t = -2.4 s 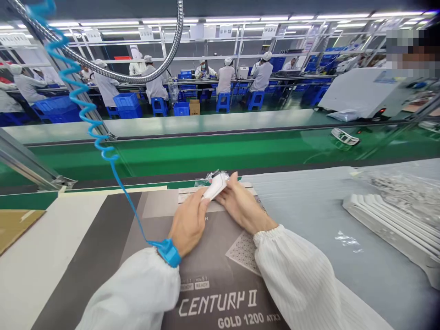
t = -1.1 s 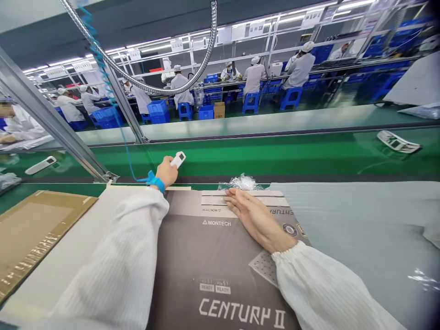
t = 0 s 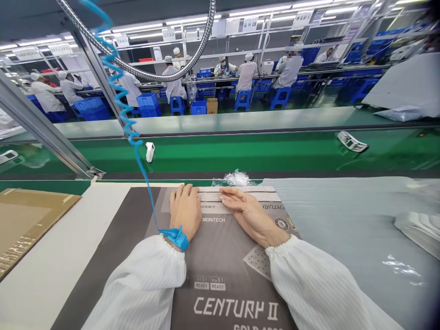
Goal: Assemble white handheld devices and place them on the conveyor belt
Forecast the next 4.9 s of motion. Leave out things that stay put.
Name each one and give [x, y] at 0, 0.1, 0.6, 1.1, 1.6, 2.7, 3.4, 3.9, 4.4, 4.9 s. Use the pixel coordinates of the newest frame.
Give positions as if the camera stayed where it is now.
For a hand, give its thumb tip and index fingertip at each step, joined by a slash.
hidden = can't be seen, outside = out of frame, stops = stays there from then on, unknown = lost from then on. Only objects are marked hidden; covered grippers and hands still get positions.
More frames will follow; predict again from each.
white handheld device body: [352, 141] [352, 141] [352, 141] [352, 141] [352, 141] [352, 141] [352, 141] [352, 141] [352, 141] [283, 167]

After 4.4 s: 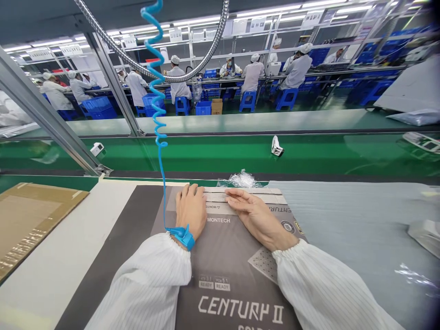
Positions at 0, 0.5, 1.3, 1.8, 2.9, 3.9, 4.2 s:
white handheld device body: [276, 147] [252, 167] [217, 195] [188, 185] [196, 181] [184, 184] [189, 182]
white plastic cover: hidden hidden hidden hidden hidden [397, 235] [216, 230]
left hand: [204, 196]/[205, 191] [203, 197]/[205, 190] [223, 198]/[228, 200] [198, 187]/[201, 190] [197, 181]/[201, 188] [208, 179]/[204, 181] [193, 172]/[199, 176]

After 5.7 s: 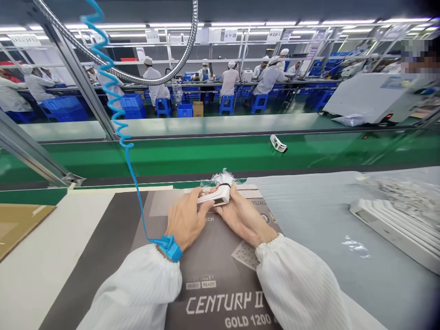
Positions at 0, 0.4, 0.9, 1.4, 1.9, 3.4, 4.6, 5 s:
white handheld device body: [216, 196] [210, 199] [157, 162] [151, 157] stops
white handheld device body: [278, 144] [278, 144] [278, 144] [278, 144] [278, 144] [278, 144] [212, 192] [215, 198]
white plastic cover: [214, 193] [210, 197] [157, 161] [151, 156] stops
left hand: [214, 202]/[207, 193] [222, 203]/[218, 189] [153, 170]/[150, 163] [171, 184]/[168, 180] [186, 196]/[186, 192] [188, 198]/[189, 194] [212, 199]/[218, 192] [214, 201]/[220, 193]
right hand: [230, 181]/[219, 187] [218, 186]/[213, 190] [222, 184]/[218, 187] [217, 189]/[215, 189] [214, 194]/[214, 192] [230, 157]/[231, 155] [222, 186]/[215, 177] [224, 199]/[217, 188]

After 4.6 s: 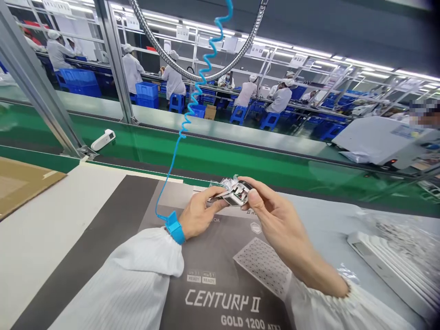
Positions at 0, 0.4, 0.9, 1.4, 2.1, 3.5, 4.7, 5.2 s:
white handheld device body: [232, 193] [236, 199] [232, 198] [212, 187] [203, 182] [206, 182] [233, 185] [234, 184]
left hand: [227, 200]/[232, 194] [230, 202]/[235, 196] [226, 204]/[232, 199] [208, 192]/[210, 188] [200, 186]/[196, 184] [212, 183]/[205, 185] [223, 196]/[220, 187] [224, 196]/[221, 190]
right hand: [247, 189]/[237, 180] [249, 202]/[239, 190] [246, 198]/[244, 194] [233, 182]/[231, 184] [259, 191]/[258, 188] unknown

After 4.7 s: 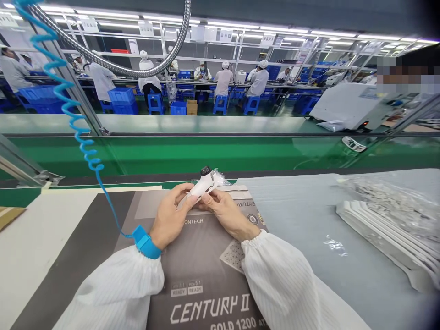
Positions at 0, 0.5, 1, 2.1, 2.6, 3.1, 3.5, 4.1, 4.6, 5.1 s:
white handheld device body: [203, 184] [204, 183] [203, 184] [193, 199] [157, 182] [123, 153] stops
white plastic cover: [201, 188] [202, 187] [200, 188] [193, 198] [157, 181] [123, 152] stops
left hand: [198, 197]/[196, 188] [200, 196]/[198, 190] [198, 194]/[195, 189] [207, 203]/[207, 189] [157, 182]/[155, 182] [130, 170]/[126, 162] [173, 196]/[171, 192] [181, 200]/[182, 196] stops
right hand: [201, 194]/[195, 193] [203, 189]/[197, 190] [205, 189]/[197, 191] [201, 191]/[200, 194] [203, 187]/[199, 187] [201, 190]/[199, 188] [196, 201]/[198, 189] stops

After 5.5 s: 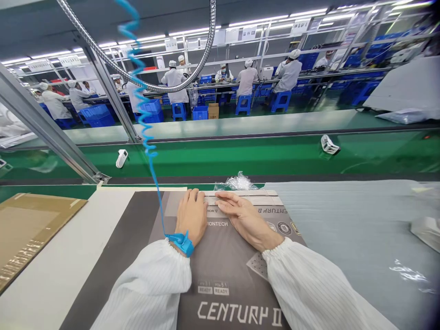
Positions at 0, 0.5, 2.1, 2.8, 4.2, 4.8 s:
white handheld device body: [330, 145] [330, 145] [287, 149] [277, 154] [180, 192] [188, 188]
left hand: [206, 202]/[206, 197] [205, 201]/[205, 197] [203, 201]/[204, 193] [202, 204]/[204, 197] [196, 190]/[200, 191] [198, 190]/[196, 190]
right hand: [219, 205]/[219, 194] [219, 205]/[219, 194] [292, 154]/[293, 148] [284, 155]/[282, 151] [240, 178]/[242, 183] outside

